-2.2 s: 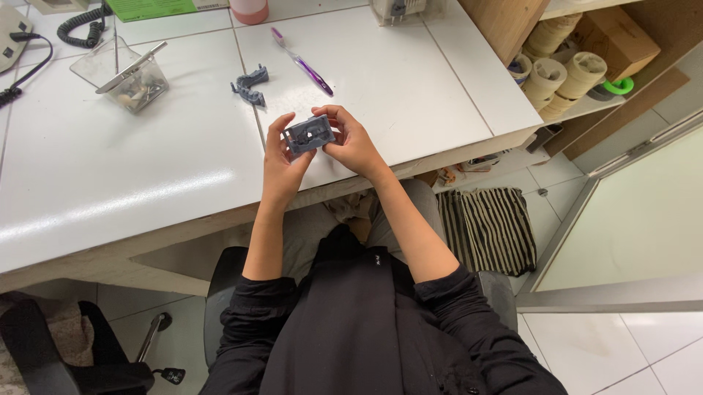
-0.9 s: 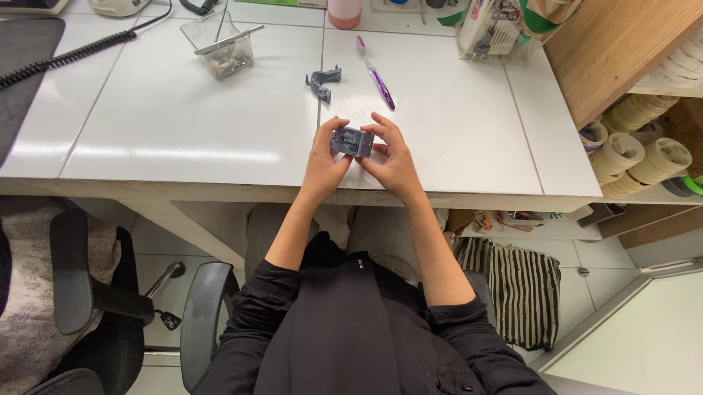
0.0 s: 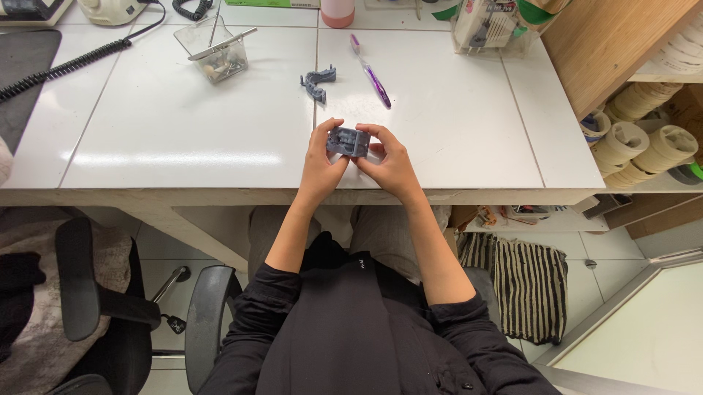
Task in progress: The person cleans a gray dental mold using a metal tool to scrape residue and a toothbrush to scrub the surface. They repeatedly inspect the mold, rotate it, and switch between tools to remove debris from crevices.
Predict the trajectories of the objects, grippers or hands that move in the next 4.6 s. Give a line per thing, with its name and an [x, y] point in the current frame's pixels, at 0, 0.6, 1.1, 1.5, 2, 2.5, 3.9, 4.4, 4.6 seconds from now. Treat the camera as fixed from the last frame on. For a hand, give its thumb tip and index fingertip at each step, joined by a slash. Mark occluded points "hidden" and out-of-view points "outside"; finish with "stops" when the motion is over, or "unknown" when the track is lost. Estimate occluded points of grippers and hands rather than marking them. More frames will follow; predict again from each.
large gray dental mold: [348, 142] [347, 143] [347, 143] [347, 143] [347, 143] [348, 141] [349, 136] [361, 134] [366, 133]
right hand: [353, 157]/[356, 129] [352, 158]/[356, 130] [352, 158]/[356, 129] [352, 157]/[356, 130] [352, 157]/[356, 131] [354, 155]/[362, 123] [357, 150]/[366, 115] [360, 151]/[368, 127] [360, 151]/[370, 127]

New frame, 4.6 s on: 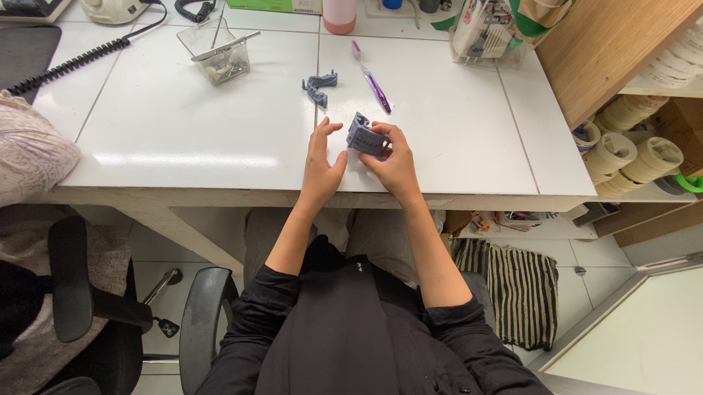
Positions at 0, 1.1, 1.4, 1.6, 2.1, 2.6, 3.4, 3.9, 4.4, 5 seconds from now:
large gray dental mold: [366, 136] [358, 138] [356, 136] [355, 136] [357, 136] [348, 142] [343, 140] [351, 139] [351, 145] [351, 154]
left hand: [344, 153]/[339, 125] [341, 150]/[347, 134] [341, 150]/[349, 134] [342, 151]/[348, 135] [342, 149]/[336, 122] [340, 148]/[332, 120] [339, 148]/[330, 118] [324, 139]/[326, 117] [323, 133]/[338, 136] [320, 135]/[340, 149]
right hand: [360, 154]/[371, 131] [368, 142]/[378, 123] [377, 137]/[379, 125] [375, 137]/[376, 127] [381, 135]/[385, 118] [377, 137]/[378, 124] [358, 155]/[359, 143] [369, 147]/[365, 140] [376, 145]/[366, 138] [382, 139]/[365, 145]

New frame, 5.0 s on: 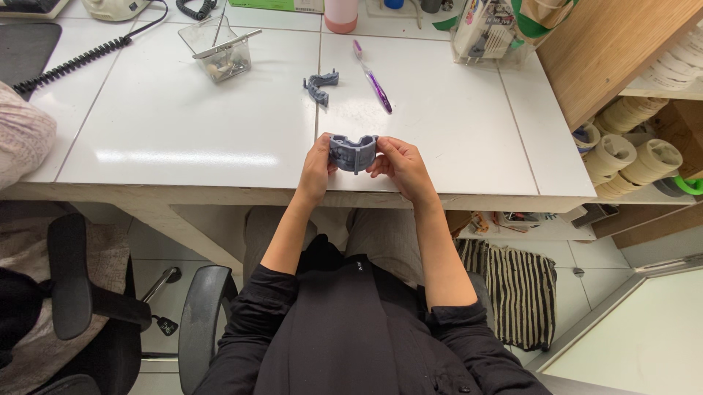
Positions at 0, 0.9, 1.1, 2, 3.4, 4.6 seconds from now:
large gray dental mold: [353, 154] [353, 156] [352, 156] [352, 164] [358, 140] [347, 135]
left hand: [322, 135]/[342, 149] [321, 135]/[343, 148] [323, 136]/[339, 139] [330, 143]/[335, 148] [337, 150]/[325, 113] [342, 152]/[329, 119]
right hand: [384, 139]/[367, 145] [383, 139]/[368, 146] [383, 139]/[367, 146] [379, 141]/[366, 149] [369, 154]/[376, 127] [361, 156]/[364, 139]

